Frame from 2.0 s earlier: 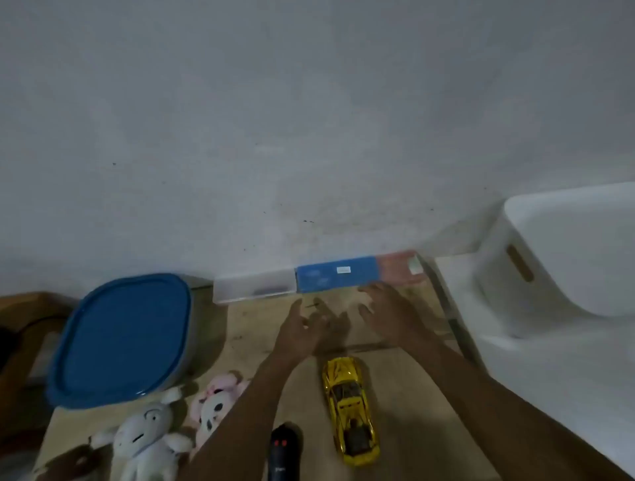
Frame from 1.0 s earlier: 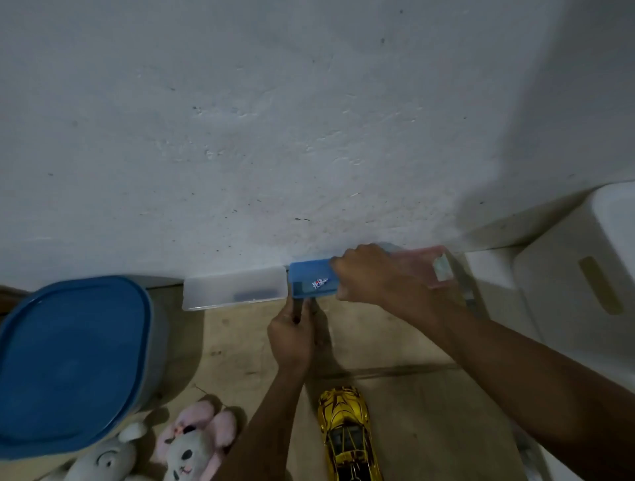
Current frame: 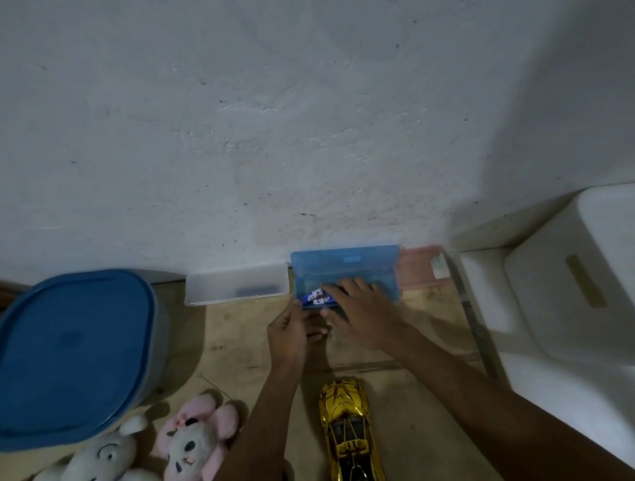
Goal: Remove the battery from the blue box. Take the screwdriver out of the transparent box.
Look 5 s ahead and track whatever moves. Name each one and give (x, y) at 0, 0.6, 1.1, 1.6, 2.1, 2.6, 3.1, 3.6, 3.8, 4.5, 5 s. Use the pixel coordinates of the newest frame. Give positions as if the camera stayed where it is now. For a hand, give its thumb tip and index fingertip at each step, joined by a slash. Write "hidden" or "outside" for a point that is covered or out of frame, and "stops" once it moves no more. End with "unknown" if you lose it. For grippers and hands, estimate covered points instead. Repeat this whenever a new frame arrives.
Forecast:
three blue-and-white batteries: (317, 297) (311, 299) (313, 299) (350, 304) (359, 303) (350, 304) (339, 303) stops
left hand: (298, 302)/(310, 302) (293, 306)/(309, 304) (295, 306)/(307, 301) (299, 295)/(310, 292) (303, 287)/(306, 284) (303, 287)/(309, 286) (301, 287)/(310, 285) (306, 288)/(302, 282) (306, 288)/(302, 283) (211, 302)/(200, 293) (214, 307)/(208, 298)
right hand: (324, 308)/(325, 282) (308, 305)/(313, 290) (311, 304)/(317, 298) (349, 305)/(351, 292) (372, 307)/(367, 283) (361, 319)/(362, 306) (339, 315)/(345, 300) (352, 299)/(357, 280) (350, 299)/(357, 281) (252, 303)/(248, 288) (243, 296)/(240, 286)

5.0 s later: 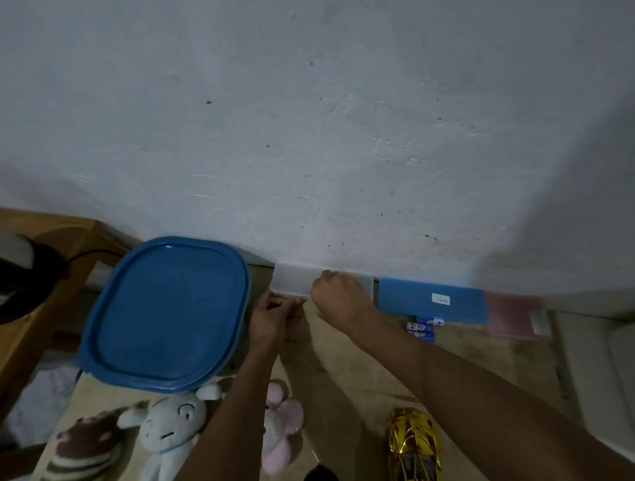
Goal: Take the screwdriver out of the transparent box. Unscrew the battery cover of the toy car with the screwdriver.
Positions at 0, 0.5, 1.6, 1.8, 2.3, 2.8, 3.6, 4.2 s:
black-handled screwdriver: hidden (323, 298) (323, 309) (340, 299) (449, 409) outside outside outside
gold toy car: (414, 451) (414, 451) (414, 451) (414, 451) (414, 451) (414, 464) (406, 471) (423, 456)
left hand: (298, 301)/(292, 290) (285, 288)/(286, 288) (287, 305)/(280, 297) (286, 305)/(280, 299) (338, 330)/(322, 317) outside/(389, 429) outside/(426, 470) (422, 467)/(447, 467)
right hand: (329, 297)/(325, 287) (328, 272)/(332, 273) (335, 310)/(330, 297) (344, 315)/(345, 305) (439, 400)/(436, 409) outside outside/(493, 469) (514, 476)/(507, 473)

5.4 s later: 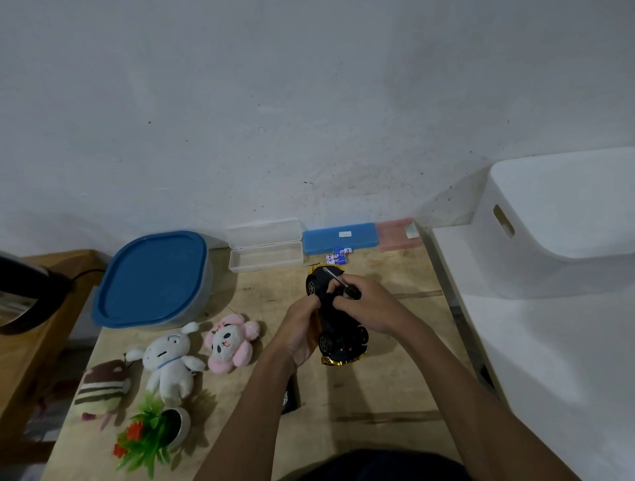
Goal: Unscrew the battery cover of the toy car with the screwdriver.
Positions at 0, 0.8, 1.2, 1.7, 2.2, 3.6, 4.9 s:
black-handled screwdriver: (345, 285) (351, 288) (353, 285) (356, 276) stops
gold toy car: (336, 316) (321, 297) (324, 297) (324, 297) (326, 296) (325, 301) (322, 302)
left hand: (326, 302)/(344, 297) (314, 288)/(321, 275) (318, 290)/(323, 271) (322, 293)/(327, 271) (322, 291)/(326, 269) (319, 296)/(321, 272) (316, 294)/(319, 275)
right hand: (333, 299)/(328, 295) (351, 281)/(348, 288) (352, 278)/(351, 286) (347, 277)/(345, 273) (355, 270)/(354, 270) (349, 260)/(362, 263) (356, 272)/(351, 264)

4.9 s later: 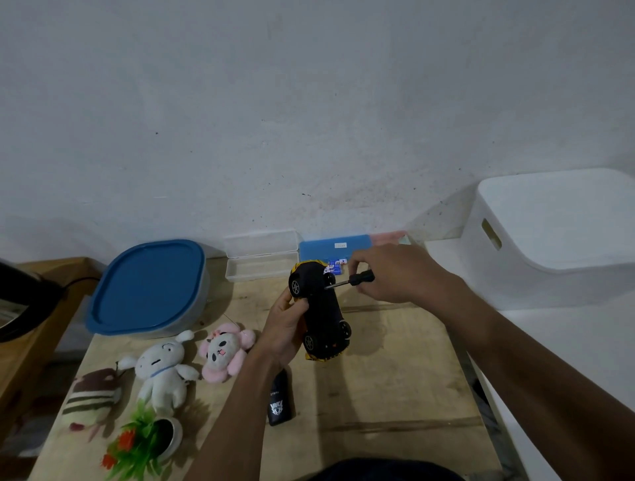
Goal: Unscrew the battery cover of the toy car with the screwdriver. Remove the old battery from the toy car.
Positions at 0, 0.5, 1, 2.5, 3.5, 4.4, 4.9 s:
black-handled screwdriver: (353, 281) (354, 285) (346, 288) (411, 311) stops
black battery cover: (322, 307) (322, 307) (321, 312) (378, 328) stops
blue-and-white battery: hidden hidden hidden (317, 301) (317, 301) (326, 290) (327, 283)
left hand: (315, 301)/(317, 283) (312, 299)/(323, 296) (314, 300)/(328, 296) (303, 306)/(314, 303) (311, 296)/(321, 288) (315, 288)/(315, 268) (314, 285)/(318, 269)
right hand: (355, 278)/(350, 271) (351, 294)/(362, 289) (327, 305)/(333, 299) (404, 315)/(407, 318) (331, 298)/(328, 295) (329, 291)/(332, 296) (326, 283)/(330, 273)

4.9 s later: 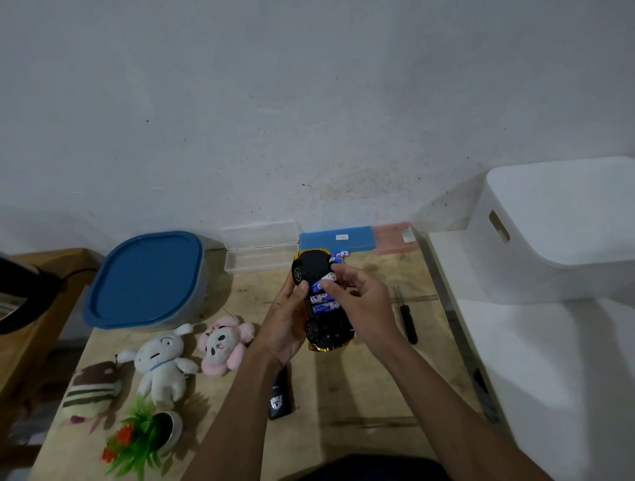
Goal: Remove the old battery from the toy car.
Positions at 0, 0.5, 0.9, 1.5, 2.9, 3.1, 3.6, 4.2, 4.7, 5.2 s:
gold toy car: (322, 300) (325, 300) (322, 300) (317, 300) (316, 292) (318, 289) (321, 285) (320, 285) (319, 291) (324, 310)
blue-and-white battery: (323, 283) (357, 278) (339, 292) (336, 296) (350, 296) (345, 297) (354, 294) (367, 294) (384, 305) (400, 316)
blue-and-white battery: (324, 307) (324, 307) (324, 307) (324, 307) (321, 300) (322, 297) (330, 295) (329, 291) (352, 270) (396, 301)
left hand: (311, 282)/(316, 265) (318, 282)/(323, 265) (316, 282)/(319, 263) (311, 281)/(316, 263) (310, 278)/(302, 251) (316, 276)/(307, 248) (319, 275)/(307, 242) (310, 268)/(307, 244) (305, 270)/(313, 253) (311, 287)/(321, 288)
right hand: (323, 281)/(328, 270) (341, 276)/(338, 281) (311, 298)/(317, 291) (309, 308)/(313, 301) (329, 297)/(329, 297) (319, 296)/(323, 302) (329, 290)/(336, 289) (330, 291)/(337, 282) (353, 254)/(343, 261) (389, 277)/(376, 278)

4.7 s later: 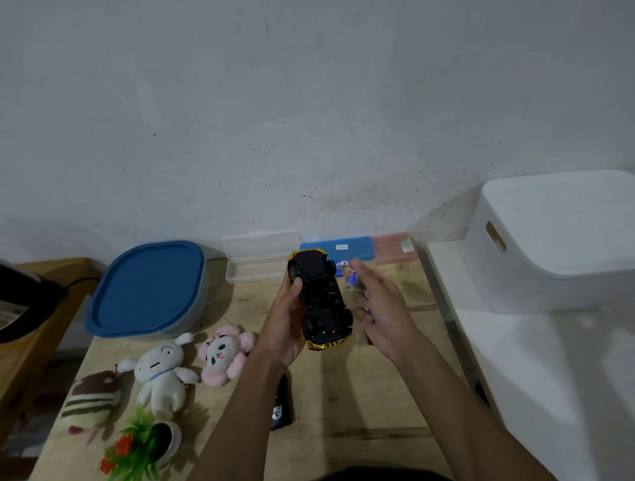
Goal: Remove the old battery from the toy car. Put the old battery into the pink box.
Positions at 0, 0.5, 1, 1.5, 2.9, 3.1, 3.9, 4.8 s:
gold toy car: (319, 300) (324, 319) (341, 336) (336, 337) stops
blue-and-white battery: (383, 314) (399, 325) hidden hidden hidden hidden hidden (396, 254)
blue-and-white battery: (352, 278) (394, 311) hidden hidden hidden hidden (399, 248) (385, 250)
left hand: (306, 279)/(313, 262) (312, 296)/(321, 297) (328, 314)/(338, 311) (321, 314)/(313, 306) (380, 261)/(378, 264) stops
right hand: (352, 263)/(343, 270) (388, 286)/(375, 287) (391, 299)/(379, 306) (386, 305)/(380, 312) (393, 253)/(391, 245) (393, 248)/(396, 241) (391, 241)/(395, 247) (405, 236)/(407, 234)

